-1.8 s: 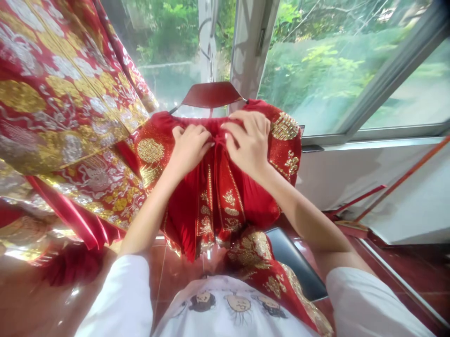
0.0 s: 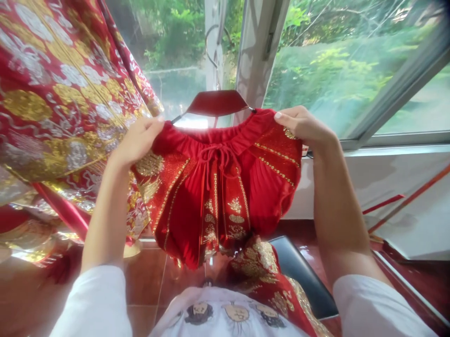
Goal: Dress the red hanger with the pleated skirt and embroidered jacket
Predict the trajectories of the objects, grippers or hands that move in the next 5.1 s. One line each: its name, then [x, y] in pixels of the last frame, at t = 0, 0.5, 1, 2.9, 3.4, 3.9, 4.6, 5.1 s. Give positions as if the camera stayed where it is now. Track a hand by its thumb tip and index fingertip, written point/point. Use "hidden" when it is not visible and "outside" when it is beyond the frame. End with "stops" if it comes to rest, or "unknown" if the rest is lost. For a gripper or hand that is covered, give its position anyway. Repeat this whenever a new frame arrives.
red gold-embroidered jacket: [267, 279] [267, 279] [267, 279] hidden [305, 273] [220, 243] [157, 261] [159, 240]
left hand: [165, 119]/[160, 141] [163, 128]/[155, 143] [162, 124]/[159, 135] [290, 250]/[292, 232] [275, 275]/[286, 238] [205, 249]/[196, 228] [126, 263]/[120, 272] [180, 259]/[146, 240]
right hand: [268, 115]/[286, 129] [272, 121]/[269, 118] [272, 117]/[268, 123] unknown

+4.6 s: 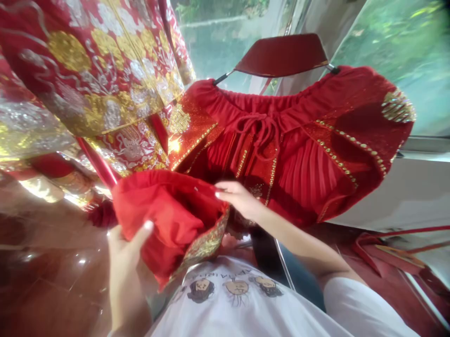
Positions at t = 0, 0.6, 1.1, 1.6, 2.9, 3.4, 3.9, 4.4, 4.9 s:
red gold-embroidered jacket: [176, 225] [178, 209] [147, 152] [125, 110] [202, 165] [203, 158] [200, 155] [197, 159] [195, 172]
red hanger: [281, 54] [281, 54] [281, 54] [281, 54] [281, 54] [279, 55] [276, 55] [274, 53] [300, 43]
left hand: [153, 220]/[147, 226] [200, 227]/[170, 204] unknown
right hand: [212, 196]/[209, 191] [185, 178]/[176, 180] [170, 89]/[171, 90] [187, 48]/[193, 24] [241, 43]/[229, 55] [245, 30]/[233, 34] [248, 84]/[261, 77] [266, 85]/[269, 70] [271, 78]/[272, 70]

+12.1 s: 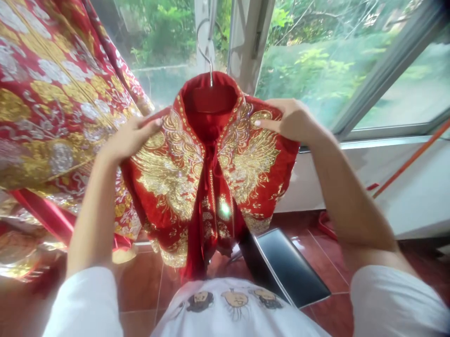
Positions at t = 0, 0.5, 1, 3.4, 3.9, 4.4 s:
red gold-embroidered jacket: [211, 168] [227, 163] [235, 171] [221, 157] [222, 161] [221, 162]
left hand: [160, 120]/[155, 131] [188, 195]/[180, 186] [224, 224]/[224, 241] [196, 236]/[196, 235] [215, 239]/[216, 241] [213, 235]/[216, 236]
right hand: [257, 121]/[256, 112] [233, 188]/[245, 169] unknown

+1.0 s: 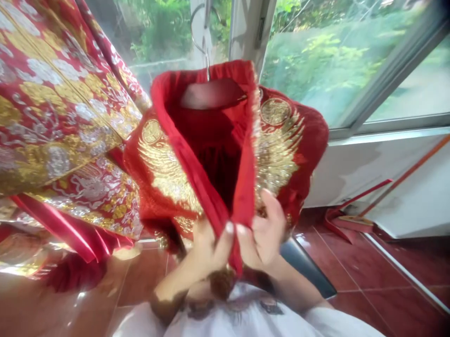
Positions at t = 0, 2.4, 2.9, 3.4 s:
red gold-embroidered jacket: [236, 173] [222, 157] [224, 161] [222, 161]
left hand: [224, 231]/[224, 247] [198, 237]/[198, 236] [217, 241]/[217, 242] [214, 237]/[218, 237]

